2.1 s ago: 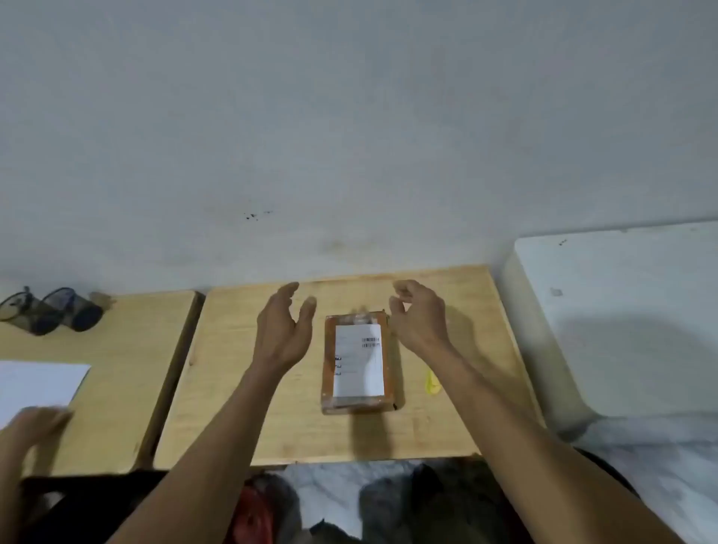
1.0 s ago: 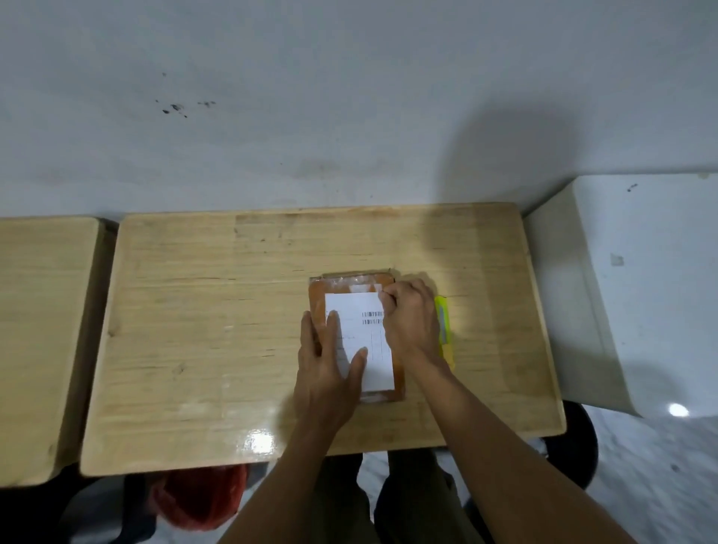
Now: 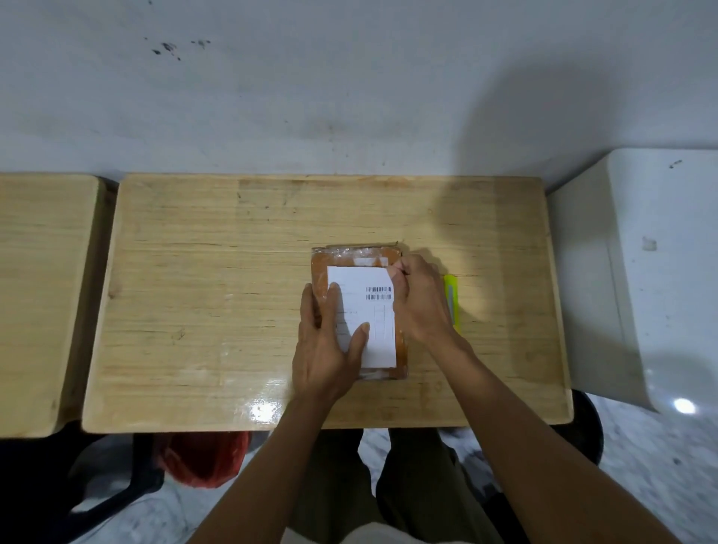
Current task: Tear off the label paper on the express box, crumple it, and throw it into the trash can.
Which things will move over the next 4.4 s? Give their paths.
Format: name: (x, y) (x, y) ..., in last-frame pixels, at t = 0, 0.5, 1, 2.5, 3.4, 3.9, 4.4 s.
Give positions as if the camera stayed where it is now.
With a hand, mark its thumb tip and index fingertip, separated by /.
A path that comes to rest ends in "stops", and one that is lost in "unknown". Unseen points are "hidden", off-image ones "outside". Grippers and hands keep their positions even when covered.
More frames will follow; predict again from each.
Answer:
white shipping label: (363, 316) (364, 316) (364, 319) (363, 329) (363, 324) (364, 326) (369, 340)
left hand: (365, 322)/(330, 278) (369, 327)/(340, 282) (371, 330)/(339, 285) (383, 356)/(330, 298) (385, 358)/(322, 300) (396, 398)/(323, 305) (399, 384)/(328, 301)
right hand: (394, 270)/(395, 279) (391, 279)/(394, 280) (386, 285)/(394, 289) (371, 303)/(377, 291) (379, 300)/(378, 281) (395, 306)/(383, 301) (384, 320)/(381, 329)

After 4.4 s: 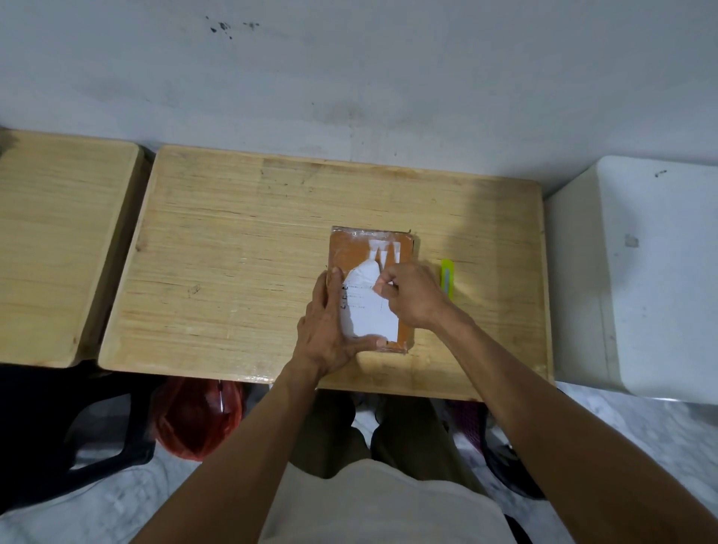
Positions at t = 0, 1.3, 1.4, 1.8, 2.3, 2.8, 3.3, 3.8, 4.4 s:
white shipping label: (368, 303) (373, 310) (374, 311) (373, 318) (401, 268) (401, 246) (425, 248) (417, 260) (419, 251)
left hand: (392, 342)/(334, 266) (396, 353)/(336, 267) (396, 353)/(337, 268) (398, 354)/(337, 272) (399, 362)/(338, 273) (381, 244)/(345, 197) (382, 235)/(367, 197) (381, 217)/(374, 188) (414, 217)/(409, 216)
right hand: (383, 287)/(380, 294) (386, 297)/(392, 302) (387, 297)/(391, 303) (393, 305)/(384, 284) (433, 264)/(433, 273) (443, 239)/(433, 250) (483, 237)/(478, 247) (464, 236)/(452, 217) (453, 218)/(447, 216)

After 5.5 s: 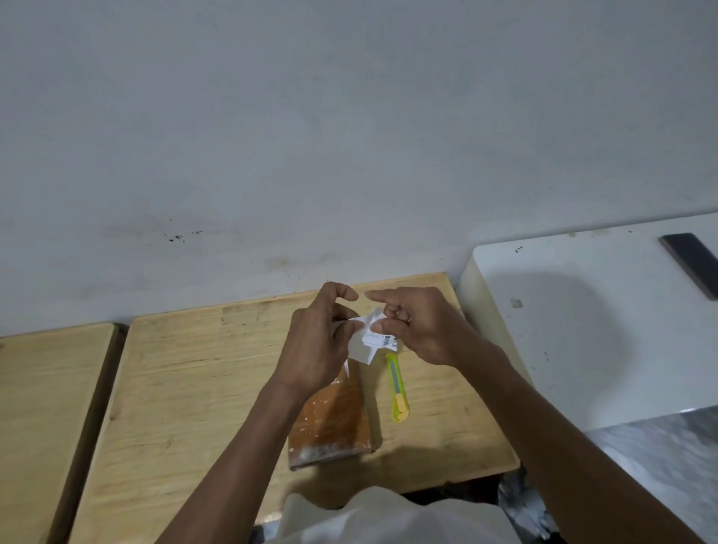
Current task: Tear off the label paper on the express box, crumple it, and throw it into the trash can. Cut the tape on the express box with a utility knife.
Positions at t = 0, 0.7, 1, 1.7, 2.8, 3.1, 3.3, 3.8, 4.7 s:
white shipping label: (372, 335) (406, 336) (446, 325) (697, 535) hidden hidden hidden hidden hidden
left hand: (355, 321)/(351, 297) (388, 313)/(390, 322) (423, 303)/(429, 305) (594, 412)/(590, 415) (691, 507)/(667, 476) outside/(695, 471) (694, 460)/(669, 434) (388, 406)/(391, 408) (344, 390)/(300, 369)
right hand: (375, 322)/(367, 294) (408, 308)/(409, 316) (469, 305)/(462, 313) outside outside outside outside (489, 391)/(493, 376) (399, 380)/(406, 365)

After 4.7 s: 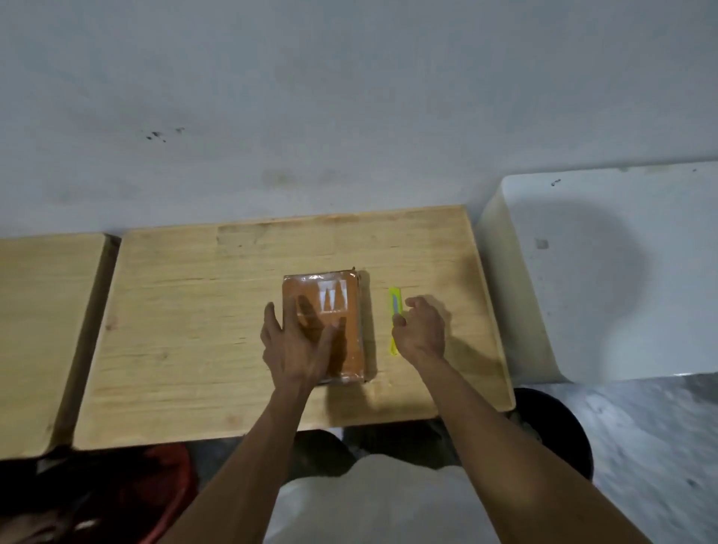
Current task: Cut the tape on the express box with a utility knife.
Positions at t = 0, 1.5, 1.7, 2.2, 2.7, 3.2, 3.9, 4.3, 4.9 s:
yellow-green utility knife: (396, 317) (370, 272) (352, 271) (322, 275) (320, 278) (336, 275) (384, 272) (405, 278) (375, 351)
left hand: (339, 319)/(295, 296) (362, 323)/(302, 306) (363, 324)/(302, 304) (360, 322)/(300, 304) (358, 321)/(299, 305) (360, 322)/(299, 306) (360, 324)/(297, 308) (361, 326)/(300, 307) (334, 304)/(317, 264)
right hand: (398, 315)/(407, 301) (377, 277)/(370, 274) (361, 273)/(348, 264) (327, 265)/(321, 262) (337, 273)/(325, 267) (350, 279)/(338, 264) (388, 266)/(380, 262) (408, 280)/(405, 274) (366, 357)/(362, 357)

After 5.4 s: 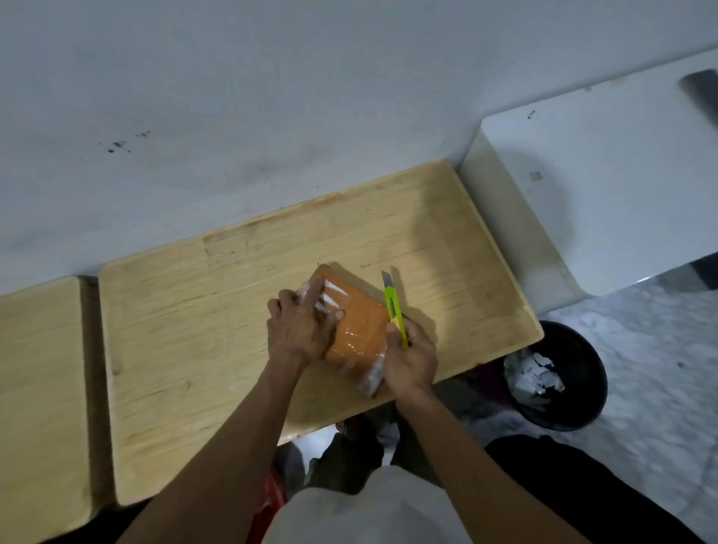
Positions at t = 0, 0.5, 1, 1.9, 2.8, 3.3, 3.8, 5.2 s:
brown taped cardboard box: (347, 330) (350, 310) stops
yellow-green utility knife: (395, 312) (374, 259) (414, 261) (405, 286) (406, 305) (419, 331) (443, 308) (434, 273)
left hand: (341, 310)/(319, 278) (334, 315)/(303, 296) (357, 289)/(318, 264) (370, 285)/(334, 258) (368, 283)/(333, 256) (369, 287)/(335, 256) stops
right hand: (393, 324)/(389, 318) (377, 264)/(373, 261) (418, 263)/(416, 272) (415, 285)/(411, 262) (419, 313)/(418, 281) (432, 340)/(429, 309) (455, 302)/(447, 318) (446, 265)/(451, 273)

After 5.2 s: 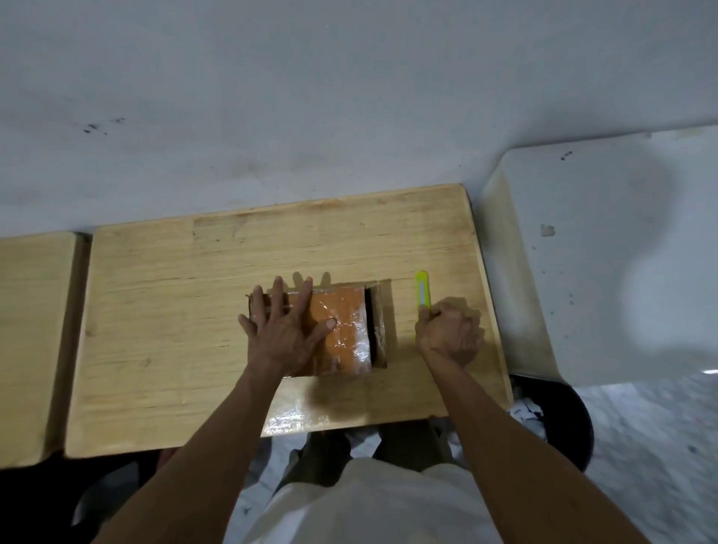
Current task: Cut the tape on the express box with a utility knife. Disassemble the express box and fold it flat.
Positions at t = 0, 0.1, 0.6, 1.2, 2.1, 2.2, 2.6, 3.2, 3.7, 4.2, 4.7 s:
brown taped cardboard box: (317, 330) (317, 330) (316, 333) (302, 343) (311, 301) (313, 301) (313, 304) (315, 316) (311, 313) (308, 312) (307, 301)
left hand: (333, 320)/(306, 277) (331, 321)/(302, 278) (301, 353)/(263, 312) (249, 372)/(243, 335) (287, 277)/(288, 275) (291, 288)/(289, 282) (296, 335)/(278, 306) (296, 365)/(261, 330) (262, 343)/(209, 331) (242, 335)/(210, 325) (263, 322)/(266, 315)
right hand: (425, 307)/(429, 316) (426, 306)/(430, 316) (361, 351)/(368, 324) (342, 348)/(353, 324) (334, 215)/(344, 224) (333, 231)/(344, 225) (327, 331)/(343, 302) (332, 361)/(348, 323) (366, 347)/(402, 324) (374, 330)/(398, 317) (338, 315)/(341, 300)

